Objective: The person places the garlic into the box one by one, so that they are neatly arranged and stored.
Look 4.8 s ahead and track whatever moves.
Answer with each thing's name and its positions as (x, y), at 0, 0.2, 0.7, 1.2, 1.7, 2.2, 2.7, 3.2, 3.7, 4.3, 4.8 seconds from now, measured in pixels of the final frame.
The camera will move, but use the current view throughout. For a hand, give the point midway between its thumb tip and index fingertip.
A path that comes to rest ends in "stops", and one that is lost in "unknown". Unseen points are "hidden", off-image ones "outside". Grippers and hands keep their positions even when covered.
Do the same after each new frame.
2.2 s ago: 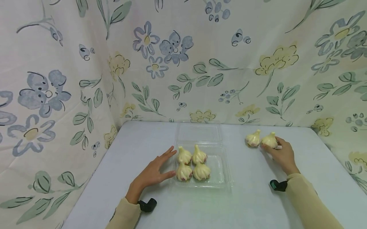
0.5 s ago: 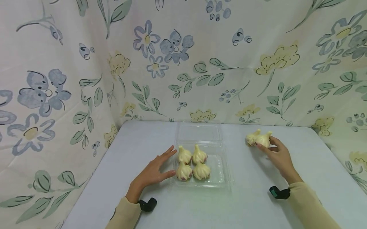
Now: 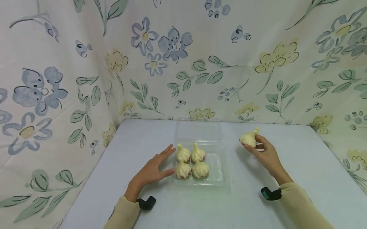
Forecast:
garlic bulb: (248, 141) (243, 141) (236, 143) (230, 143) (224, 146) (219, 149) (216, 153) (215, 155) stops
right hand: (250, 141) (245, 141) (238, 143) (232, 145) (226, 147) (221, 150) (216, 155) (215, 156) stops

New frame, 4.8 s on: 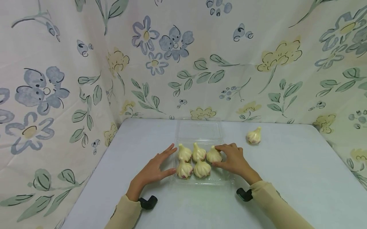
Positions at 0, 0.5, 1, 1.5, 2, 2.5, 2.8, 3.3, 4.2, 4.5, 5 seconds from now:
right hand: (214, 157) (214, 157) (214, 157) (216, 157) (217, 154) (219, 151) (221, 150) (229, 147) (248, 146) (253, 146) (258, 144)

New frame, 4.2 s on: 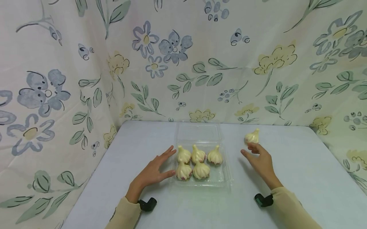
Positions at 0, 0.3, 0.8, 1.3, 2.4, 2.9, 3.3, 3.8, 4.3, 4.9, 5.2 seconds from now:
garlic bulb: (252, 138) (252, 138) (252, 138) (252, 138) (253, 137) (254, 139) (254, 141) (253, 144) (250, 145) (246, 147) (244, 148)
right hand: (246, 148) (251, 147) (256, 145) (255, 141) (254, 137) (254, 138) (254, 141) (253, 143) (250, 146) (246, 148) (245, 149)

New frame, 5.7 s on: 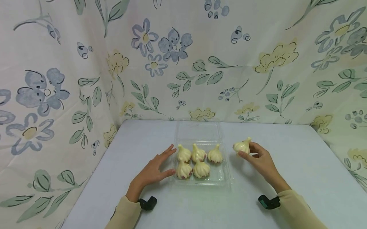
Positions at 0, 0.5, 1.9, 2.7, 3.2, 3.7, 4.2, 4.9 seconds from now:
garlic bulb: (241, 148) (235, 149) (219, 164) (217, 168) (217, 168) stops
right hand: (242, 149) (235, 151) (219, 167) (217, 169) (216, 170) (214, 171) (214, 171) (217, 160)

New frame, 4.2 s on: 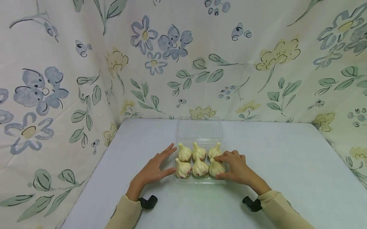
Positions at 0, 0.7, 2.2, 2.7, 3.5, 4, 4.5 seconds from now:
right hand: (215, 170) (217, 159) (222, 131) (220, 131) (221, 128) (222, 126) (223, 124)

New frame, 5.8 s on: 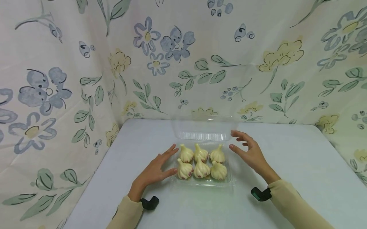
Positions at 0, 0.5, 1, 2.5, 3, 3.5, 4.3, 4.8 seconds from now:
right hand: (230, 139) (233, 149) (232, 154) (233, 169) (232, 175) (232, 180) (232, 177) (232, 176)

